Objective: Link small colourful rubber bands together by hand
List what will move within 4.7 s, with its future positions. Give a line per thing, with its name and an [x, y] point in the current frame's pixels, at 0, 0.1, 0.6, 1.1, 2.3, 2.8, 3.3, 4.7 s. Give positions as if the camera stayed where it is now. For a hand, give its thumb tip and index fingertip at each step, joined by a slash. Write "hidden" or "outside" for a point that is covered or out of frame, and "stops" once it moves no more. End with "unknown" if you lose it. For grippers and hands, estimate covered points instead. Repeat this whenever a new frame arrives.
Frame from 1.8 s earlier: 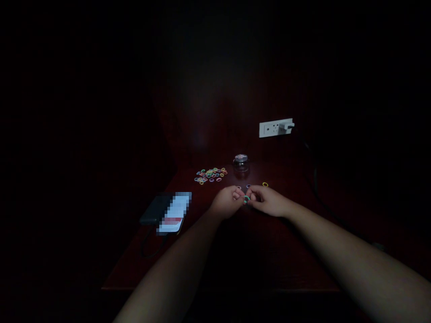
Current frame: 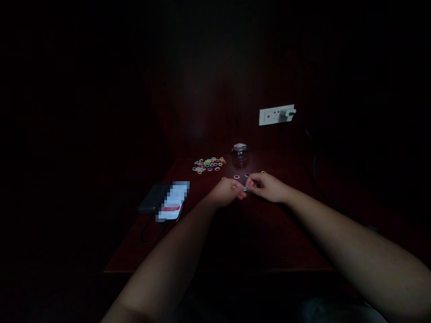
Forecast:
left hand: [244, 188]/[246, 193] [244, 188]/[246, 193] [244, 187]/[245, 192] [243, 185]/[245, 189] [247, 190]/[245, 187] [247, 191]/[245, 187] [246, 190]/[244, 186] [246, 185]/[244, 183]
right hand: [247, 190]/[247, 190] [246, 190]/[247, 190] [247, 191]/[247, 189] [247, 192]/[246, 187] [248, 187]/[248, 187] [248, 186]/[248, 186] [248, 187]/[248, 186] [248, 181]/[248, 183]

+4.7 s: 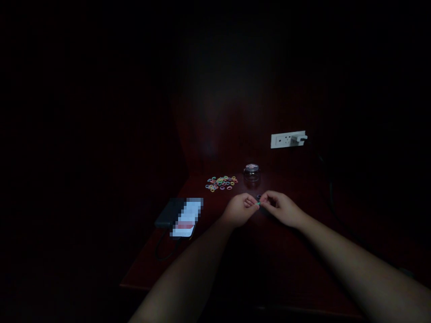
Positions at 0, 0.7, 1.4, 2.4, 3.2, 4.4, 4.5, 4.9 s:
green rubber band: [259, 204] [258, 204] [258, 204] [380, 116] [254, 199] [257, 202] stops
right hand: [261, 203]/[261, 205] [260, 205]/[261, 208] [256, 209]/[261, 208] [340, 126]/[338, 135] [252, 201]/[256, 202] [253, 204]/[262, 207] [253, 205]/[262, 208] [258, 205]/[262, 207]

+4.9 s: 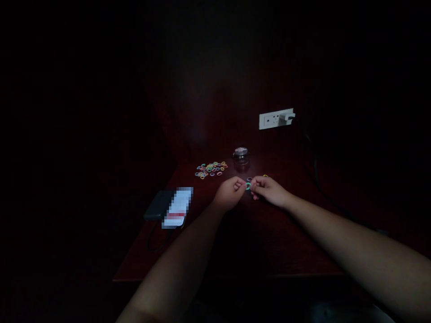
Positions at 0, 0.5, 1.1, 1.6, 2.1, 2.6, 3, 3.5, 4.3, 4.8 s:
left hand: [246, 185]/[247, 185] [249, 188]/[248, 188] [249, 186]/[248, 186] [253, 187]/[251, 188] [252, 189]/[248, 186] [253, 193]/[249, 187] [252, 190]/[250, 189] stops

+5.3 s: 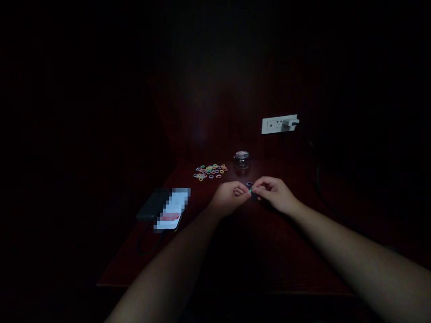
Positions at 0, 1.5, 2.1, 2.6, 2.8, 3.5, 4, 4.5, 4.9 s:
green rubber band: [251, 191] [252, 191] [252, 198] [252, 204] [252, 204] [252, 201] [254, 200] [254, 205] [252, 207]
left hand: [252, 195]/[249, 194] [251, 195]/[249, 194] [252, 203]/[251, 204] [251, 209]/[249, 211] [250, 208]/[249, 209] [250, 205]/[249, 204] [251, 202]/[249, 200] [251, 206]/[247, 201] [246, 200]/[244, 202]
right hand: [253, 190]/[254, 189] [251, 194]/[250, 193] [253, 197]/[256, 200] [252, 205]/[253, 207] [253, 206]/[255, 207] [254, 204]/[256, 206] [258, 204]/[260, 205] [257, 206]/[257, 207] [259, 207]/[258, 207]

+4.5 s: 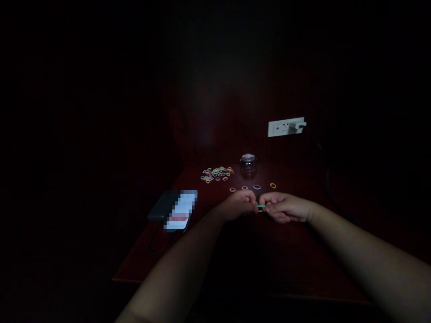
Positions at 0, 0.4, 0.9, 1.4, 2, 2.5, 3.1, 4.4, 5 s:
green rubber band: [261, 208] [260, 210] [261, 208] [262, 194] [260, 189] [272, 186] [273, 185] [261, 201] [260, 202]
left hand: [258, 209]/[254, 205] [254, 204]/[251, 206] [256, 204]/[254, 207] [241, 191]/[240, 187] [262, 200]/[245, 185] unknown
right hand: [265, 210]/[264, 210] [266, 211]/[266, 211] [265, 208]/[265, 210] [264, 194]/[268, 196] [261, 189]/[261, 192] [271, 187]/[272, 189] [273, 185]/[274, 187] [257, 203]/[261, 203] [258, 204]/[261, 204]

